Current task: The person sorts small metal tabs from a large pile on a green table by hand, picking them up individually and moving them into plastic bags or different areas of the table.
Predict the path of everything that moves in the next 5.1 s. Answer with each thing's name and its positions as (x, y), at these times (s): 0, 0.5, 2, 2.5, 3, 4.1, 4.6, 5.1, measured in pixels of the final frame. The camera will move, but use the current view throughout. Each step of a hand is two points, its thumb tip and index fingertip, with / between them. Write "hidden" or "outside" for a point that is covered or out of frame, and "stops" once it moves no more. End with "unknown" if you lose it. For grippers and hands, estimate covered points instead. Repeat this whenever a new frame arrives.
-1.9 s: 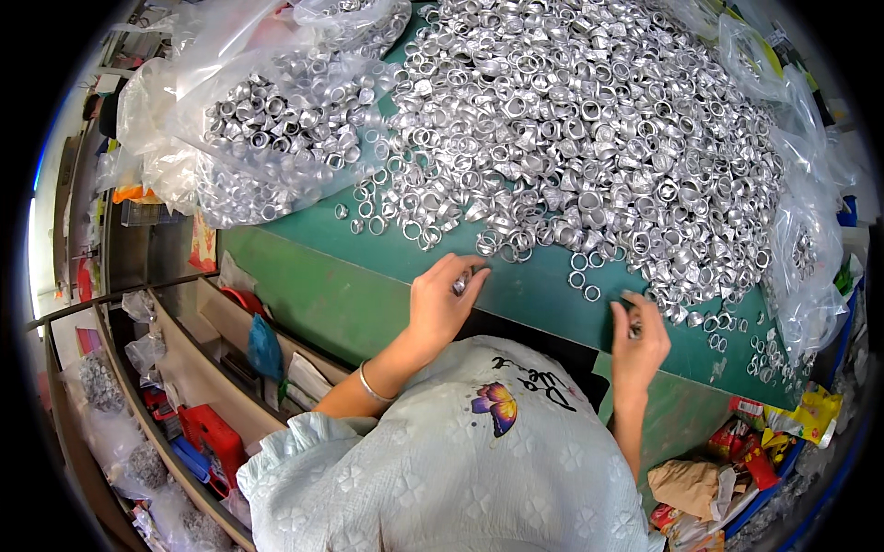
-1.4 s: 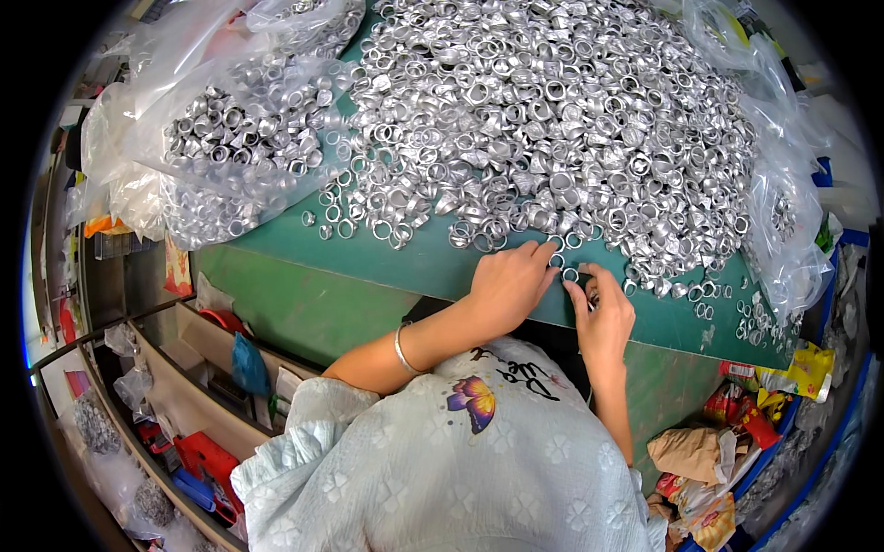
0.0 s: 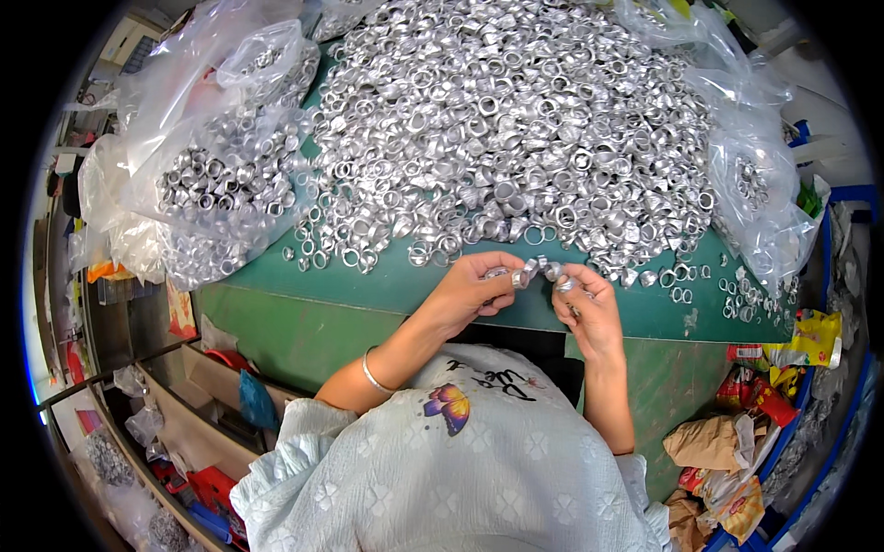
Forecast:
handful of silver metal rings: (500, 275) (483, 271) (699, 173) (577, 268) (529, 274) (524, 244) (487, 219) (452, 197)
handful of silver metal rings: (566, 290) (549, 274) hidden (671, 270) (632, 282) (610, 239) (600, 191) hidden
left hand: (520, 278)/(525, 275) (505, 272)/(508, 267) (719, 191)/(713, 191) (601, 226)/(605, 251) (544, 233)/(556, 253) (563, 244)/(563, 231) (527, 185)/(539, 187) (465, 157)/(480, 165)
right hand: (557, 283)/(554, 272) (537, 269)/(545, 253) (766, 190)/(766, 191) (706, 240)/(686, 235) (675, 250)/(639, 243) (649, 196)/(612, 206) (606, 138)/(593, 156) outside

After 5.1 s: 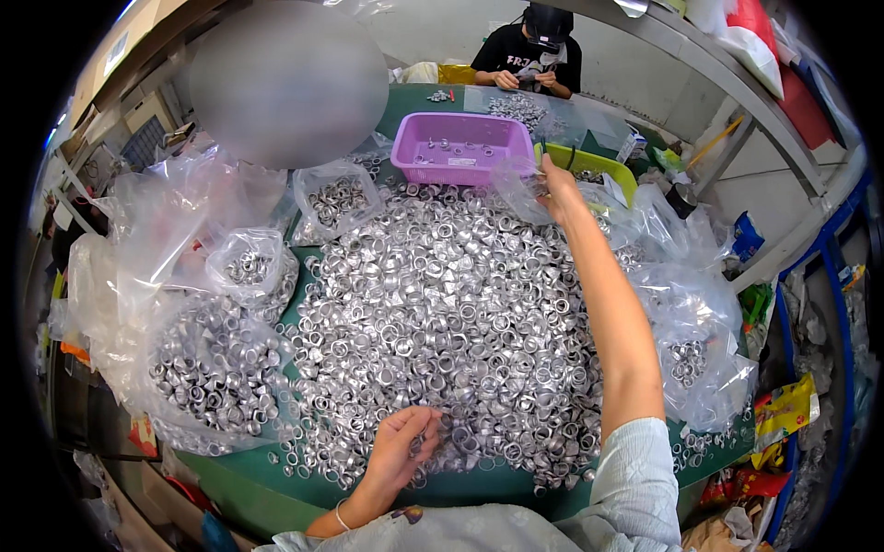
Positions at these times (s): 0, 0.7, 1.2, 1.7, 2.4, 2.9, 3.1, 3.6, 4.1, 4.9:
handful of silver metal rings: (416, 444) (403, 426) (309, 344) hidden hidden hidden hidden hidden hidden hidden
left hand: (425, 411)/(438, 416) (381, 392)/(419, 388) (293, 320)/(309, 318) (259, 251)/(259, 249) (451, 470)/(468, 450) (486, 515)/(493, 488) (485, 515)/(491, 493) (481, 497)/(489, 491) (439, 492)/(444, 478) (422, 497)/(418, 483)
right hand: (549, 152)/(542, 162) (500, 441)/(492, 427) (541, 458)/(537, 452) (537, 462)/(536, 456) (485, 468)/(492, 462) (493, 508)/(496, 508) (510, 501)/(514, 494) (517, 456)/(524, 450) (516, 477)/(523, 467) (465, 489)/(464, 479)

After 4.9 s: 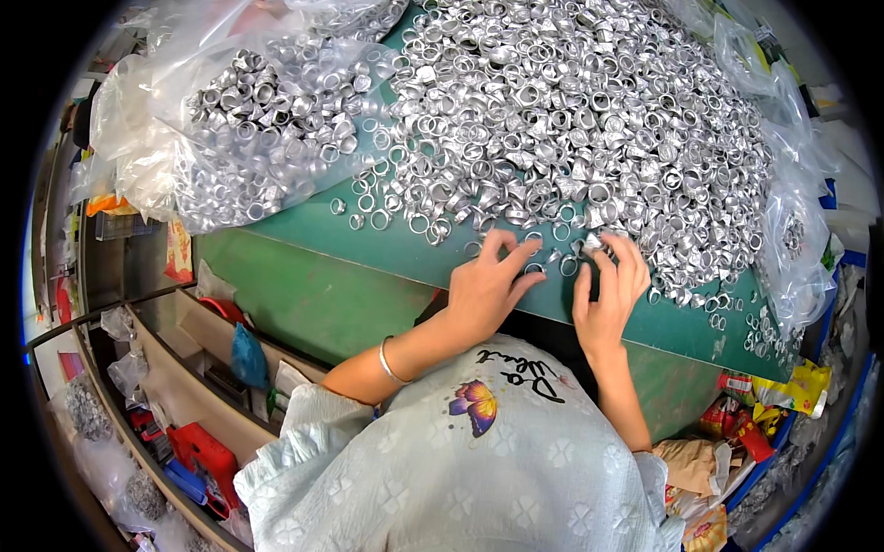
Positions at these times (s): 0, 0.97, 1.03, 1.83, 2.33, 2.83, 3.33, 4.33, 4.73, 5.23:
silver metal ring: (533, 270) (559, 308) (560, 308) (577, 318) (574, 316) (580, 322) (584, 302) hidden hidden hidden
silver metal ring: hidden hidden hidden hidden hidden hidden hidden (625, 295) (588, 315) hidden
left hand: (528, 270)/(533, 247) (560, 316)/(562, 283) (556, 331)/(555, 304) (570, 339)/(584, 309) (570, 341)/(582, 310) (578, 341)/(589, 308) (577, 319)/(582, 301) (620, 298)/(640, 248) (581, 332)/(601, 300) (522, 305)/(526, 323)
right hand: (582, 270)/(588, 254) (596, 296)/(606, 287) (583, 305)/(592, 293) (605, 303)/(605, 295) (610, 290)/(616, 282) (594, 323)/(582, 326) (614, 300)/(607, 301) (627, 301)/(623, 299) (595, 323)/(589, 317) (547, 291)/(561, 264)

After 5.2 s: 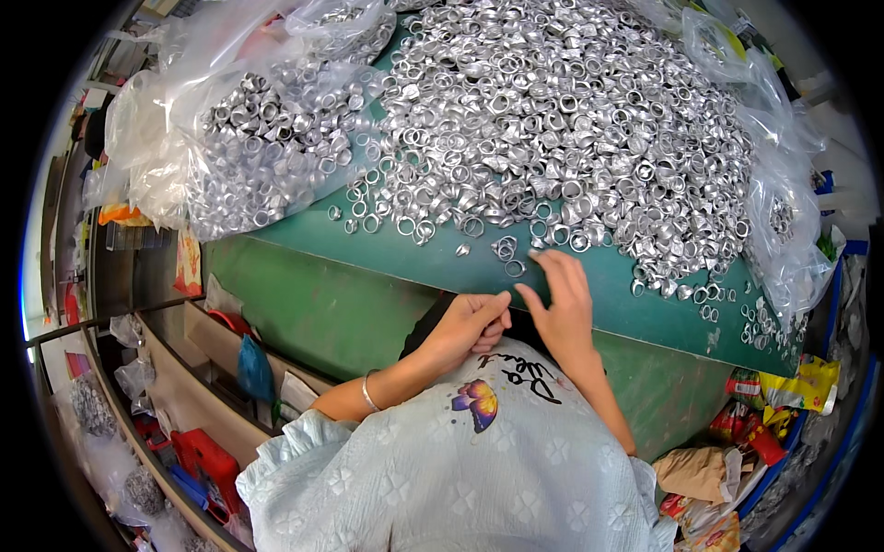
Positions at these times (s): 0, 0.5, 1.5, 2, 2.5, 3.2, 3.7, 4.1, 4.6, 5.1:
small bunch of silver metal rings: hidden hidden (518, 297) (500, 279) (483, 262) (484, 289) (492, 302) (461, 262) (465, 234) (470, 205)
silver metal ring: hidden hidden hidden hidden hidden hidden hidden hidden (554, 220) (551, 242)
left hand: (504, 301)/(509, 317) (527, 300)/(539, 305) (540, 309)/(547, 280) (491, 284)/(502, 279) (504, 254)/(503, 260) (495, 256)/(495, 274) (503, 274)/(520, 282) (494, 246)/(488, 268) (495, 210)/(500, 205) (508, 202)/(508, 213)
right hand: (529, 287)/(541, 260) (537, 298)/(536, 289) (544, 285)/(524, 287) (512, 261)/(519, 244) (555, 264)/(565, 251) (551, 251)/(559, 243) (515, 299)/(517, 289) (527, 214)/(541, 210) (564, 224)/(556, 224) (565, 242)/(553, 242)

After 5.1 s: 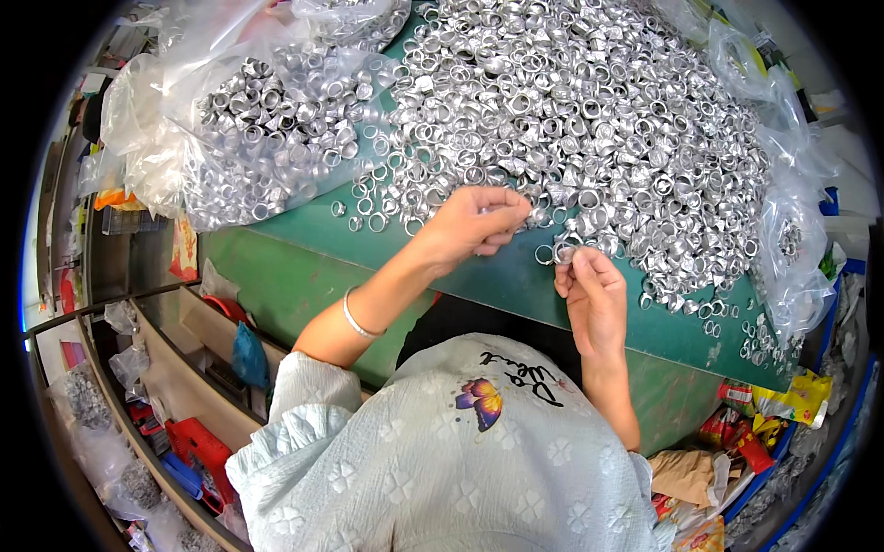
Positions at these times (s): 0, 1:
left hand: (525, 210)/(524, 221) (505, 221)/(509, 231)
right hand: (581, 255)/(568, 253) (563, 80)/(553, 76)

